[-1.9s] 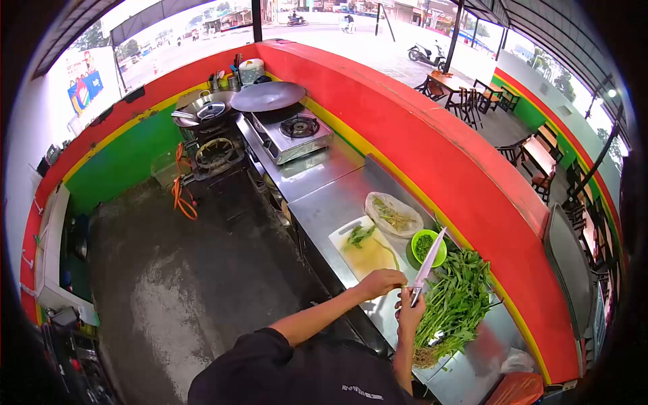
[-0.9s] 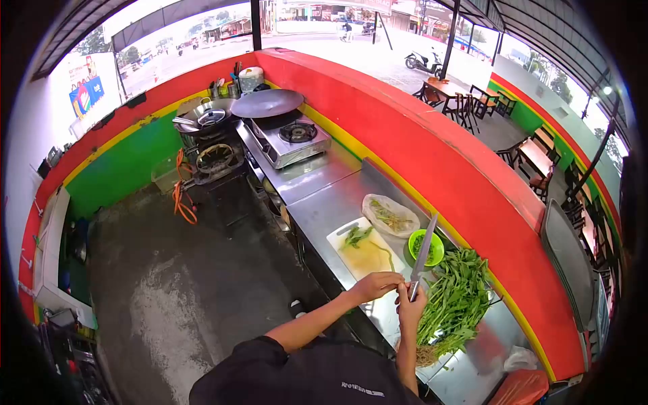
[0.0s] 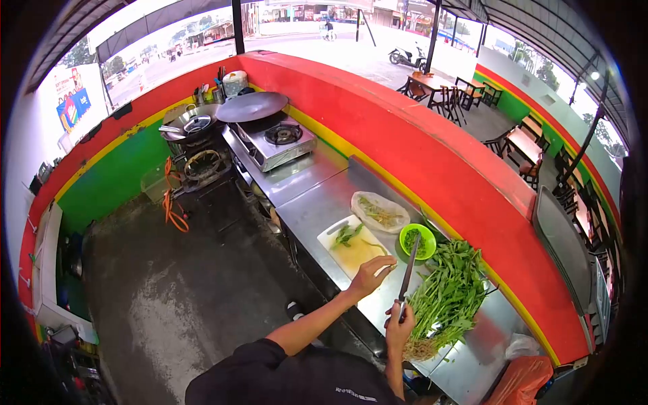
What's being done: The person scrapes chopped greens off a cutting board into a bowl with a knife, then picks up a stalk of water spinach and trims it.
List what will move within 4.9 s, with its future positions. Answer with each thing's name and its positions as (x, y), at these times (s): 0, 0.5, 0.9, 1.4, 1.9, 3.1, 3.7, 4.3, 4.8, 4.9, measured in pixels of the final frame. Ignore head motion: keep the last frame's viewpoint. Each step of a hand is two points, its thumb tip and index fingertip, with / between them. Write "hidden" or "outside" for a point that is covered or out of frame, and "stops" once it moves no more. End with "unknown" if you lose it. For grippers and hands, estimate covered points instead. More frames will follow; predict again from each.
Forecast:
long kitchen knife: (408, 274) (405, 287) (398, 291) (391, 291) (389, 292) (386, 285) (388, 288) (381, 284) (381, 272) (381, 269)
short water spinach stem piece: (392, 266) (396, 269) (394, 267) (388, 266) (385, 265) (383, 267) (383, 268) (376, 264) (377, 253) (376, 250)
left hand: (391, 266)/(395, 259) (396, 270)/(400, 262) (393, 267)/(397, 260) (388, 265)/(391, 259) (387, 265)/(388, 258) (385, 267)/(385, 257) (381, 266)/(384, 260) (374, 264)/(376, 258) (376, 254)/(376, 248) (375, 252)/(375, 246)
right hand: (396, 302)/(394, 300) (395, 312)/(396, 311) (391, 320)/(399, 308) (384, 319)/(391, 310) (383, 319)/(389, 309) (382, 313)/(388, 303) (382, 315)/(388, 306) (376, 312)/(382, 303) (377, 301)/(383, 290) (377, 298)/(382, 287)

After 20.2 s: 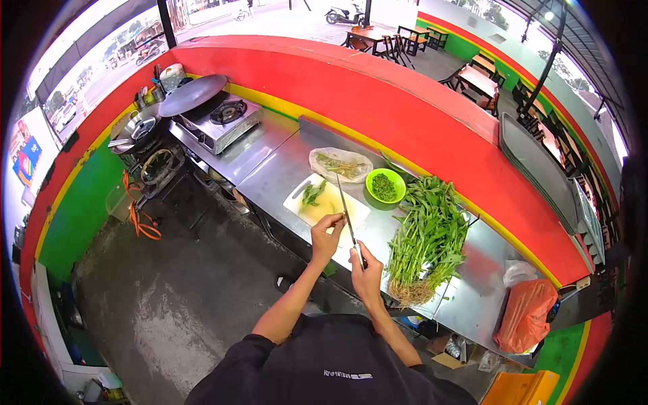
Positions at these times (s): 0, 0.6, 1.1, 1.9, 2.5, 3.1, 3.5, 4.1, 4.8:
long kitchen knife: (348, 221) (347, 218) (346, 214) (343, 220) (331, 201) (336, 180) (337, 184) (336, 187) (337, 178)
short water spinach stem piece: (344, 216) (343, 212) (342, 212) (338, 213) (330, 197) (337, 186) (338, 184) (339, 197) (340, 187)
left hand: (343, 219)/(342, 212) (341, 215)/(341, 209) (340, 216)/(340, 209) (336, 216)/(335, 209) (328, 200)/(327, 194) (336, 190)/(338, 182) (336, 188)/(338, 182) (336, 201)/(340, 195) (336, 192)/(339, 186)
right hand: (353, 247)/(357, 237) (352, 247)/(356, 237) (350, 242)/(354, 232) (347, 250)/(350, 239) (333, 228)/(338, 219) (332, 206)/(340, 201) (333, 209)/(339, 205) (329, 212)/(336, 209) (330, 203)/(337, 200)

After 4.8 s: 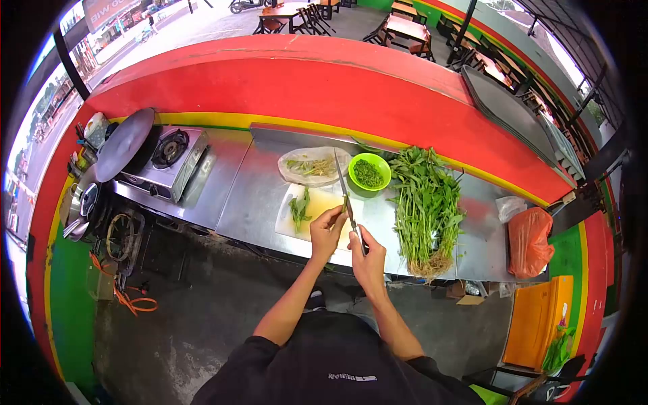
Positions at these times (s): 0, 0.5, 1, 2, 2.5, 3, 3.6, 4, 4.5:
short water spinach stem piece: (346, 206) (350, 198) (352, 198) (343, 192) (349, 196) (348, 195) (348, 199) (347, 198) (351, 203)
left hand: (345, 212)/(345, 204) (349, 205)/(346, 196) (351, 206)/(351, 199) (344, 199)/(346, 193) (349, 203)/(350, 195) (350, 203)/(349, 196) (350, 206)/(350, 198) (350, 204)/(350, 195) (352, 213)/(352, 205)

